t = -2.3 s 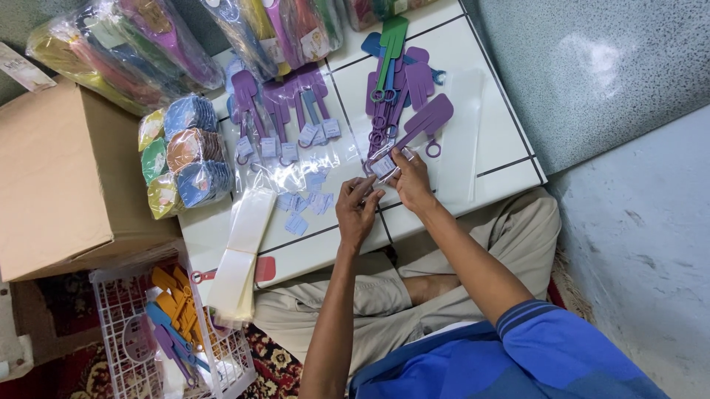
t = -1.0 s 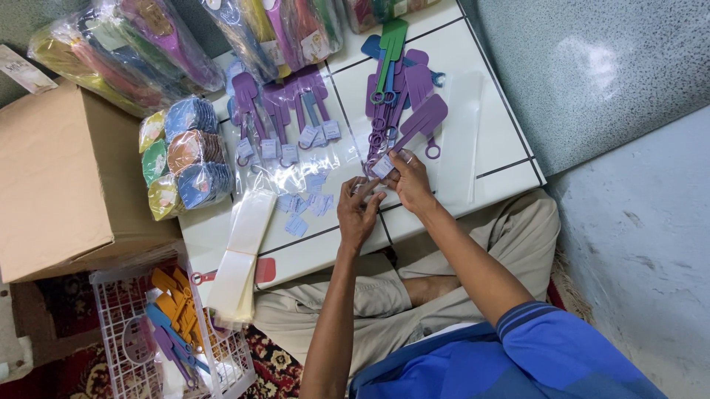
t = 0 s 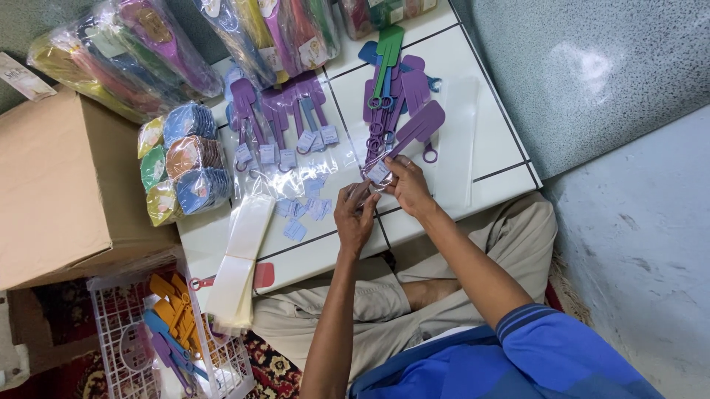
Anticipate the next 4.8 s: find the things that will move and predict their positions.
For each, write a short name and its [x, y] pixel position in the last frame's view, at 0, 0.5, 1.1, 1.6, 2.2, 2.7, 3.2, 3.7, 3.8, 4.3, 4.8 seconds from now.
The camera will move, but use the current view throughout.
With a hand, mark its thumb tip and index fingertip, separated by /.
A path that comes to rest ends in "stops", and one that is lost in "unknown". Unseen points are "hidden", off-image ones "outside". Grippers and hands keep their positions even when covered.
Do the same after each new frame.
purple spatula in clear sleeve with label: [408, 139] [406, 139] [410, 135] [389, 134] [351, 131] [283, 116] [274, 119] stops
green spatula: [385, 63] [385, 63] [385, 63] [385, 63] [385, 63] [385, 63] [385, 63] [385, 63] [385, 63] [383, 67] [370, 137]
left hand: [378, 194]/[369, 179] [378, 193]/[369, 177] [360, 191]/[341, 194] [371, 192]/[360, 182] [353, 178]/[354, 177] [291, 152]/[287, 155] [275, 148]/[267, 153] [364, 155]/[358, 149] [367, 139]/[360, 130] [382, 124]/[373, 119] [365, 185]/[363, 187]
right hand: [383, 156]/[386, 159] [382, 157]/[385, 160] [381, 158]/[390, 155] [372, 165]/[373, 157] [379, 159]/[376, 151] [382, 162]/[376, 154] [384, 161]/[377, 156] [385, 155]/[378, 166] [384, 156]/[375, 163] [380, 159]/[374, 163] [384, 163]/[376, 161]

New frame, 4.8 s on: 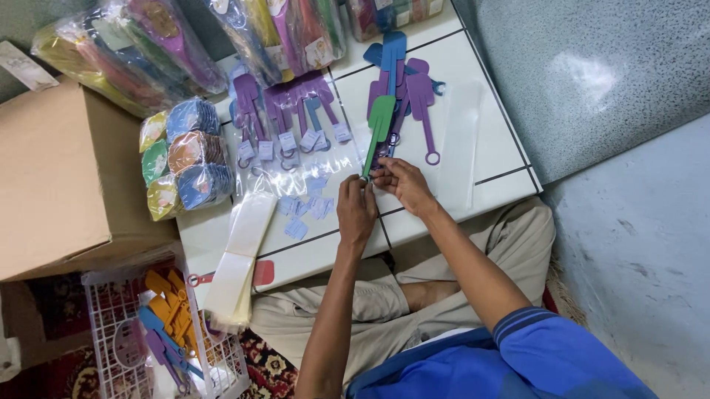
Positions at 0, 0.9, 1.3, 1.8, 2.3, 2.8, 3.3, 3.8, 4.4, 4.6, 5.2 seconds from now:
green spatula: [375, 136] [376, 143] [377, 145] [395, 166] [385, 170] [367, 161] [369, 169] [357, 183] [353, 190] stops
clear plastic sleeve: hidden [465, 142] [471, 143] [435, 136] [420, 135] [423, 129] [423, 127] [414, 124] stops
left hand: [368, 184]/[365, 186] [372, 187]/[362, 186] [368, 189]/[361, 186] [371, 191]/[368, 183] [367, 190]/[361, 181] [356, 188]/[353, 177] [360, 193]/[357, 182] [368, 188]/[359, 174] [376, 188]/[359, 182] [373, 188]/[358, 186] [371, 190]/[368, 173]
right hand: [387, 162]/[379, 160] [465, 150]/[495, 132] [488, 136]/[494, 134] [413, 162]/[417, 153] [399, 168]/[419, 136] [395, 162]/[402, 147] [395, 159]/[401, 153] [395, 159]/[398, 154] [389, 161]/[388, 154] [387, 163]/[385, 156] [387, 156]/[392, 150]

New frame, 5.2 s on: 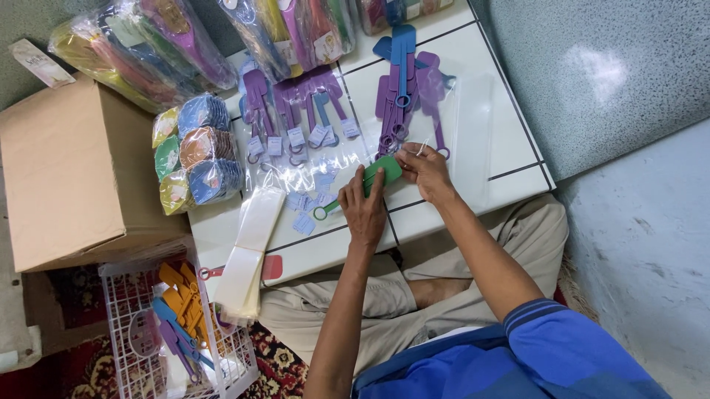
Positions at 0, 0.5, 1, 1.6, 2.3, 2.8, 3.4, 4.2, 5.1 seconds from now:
clear plastic sleeve: [425, 114] [421, 115] [418, 114] [421, 114] [420, 115] [422, 115] [414, 114] stops

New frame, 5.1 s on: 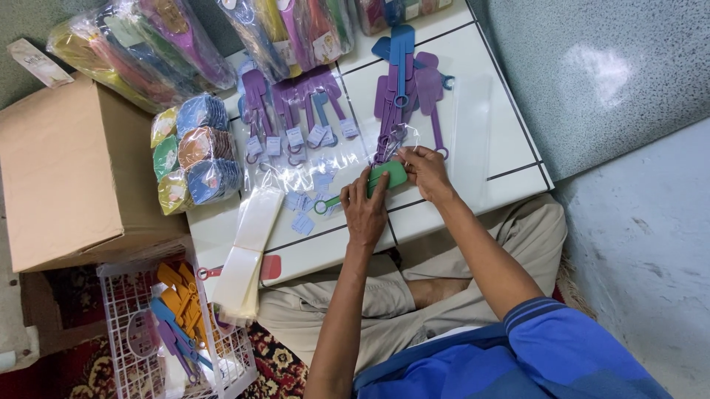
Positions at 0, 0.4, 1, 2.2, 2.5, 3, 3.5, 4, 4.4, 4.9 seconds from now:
green spatula: [363, 186] [363, 187] [365, 186] [363, 187] [366, 188] [370, 182] [372, 177] [375, 173] [382, 163] [385, 153]
left hand: [386, 187]/[386, 172] [385, 187]/[387, 171] [386, 188]/[388, 173] [383, 187]/[383, 170] [387, 186]/[378, 170] [395, 189]/[361, 167] [365, 185]/[364, 176] [367, 184]/[364, 174] [374, 183]/[360, 171] [353, 184]/[332, 173]
right hand: [397, 147]/[401, 153] [404, 143]/[399, 147] [396, 150]/[399, 147] [392, 153]/[395, 150] [389, 163]/[393, 156] [388, 161]/[388, 164] [389, 165]/[389, 164] [390, 168]/[387, 170] [399, 157]/[398, 158] [405, 149]/[406, 152]

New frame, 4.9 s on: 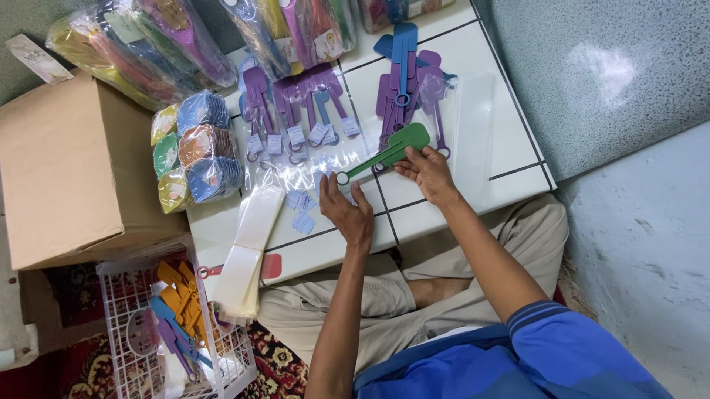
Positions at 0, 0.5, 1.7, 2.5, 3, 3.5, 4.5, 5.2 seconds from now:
green spatula: [386, 153] [391, 155] [389, 155] [399, 148] [404, 149] [403, 147] [406, 145] [413, 141]
clear plastic sleeve: [413, 126] [413, 137] [404, 144] [407, 144] stops
left hand: [354, 184]/[332, 173] [354, 185]/[342, 172] [340, 188]/[335, 184] [351, 183]/[348, 178] [358, 182]/[352, 178] [358, 182]/[354, 177] [359, 183]/[354, 176] [362, 185]/[359, 174]
right hand: [407, 149]/[407, 151] [395, 163]/[397, 164] [403, 157]/[402, 154] [402, 154]/[401, 156] [395, 165]/[398, 167] [406, 150]/[405, 156] stops

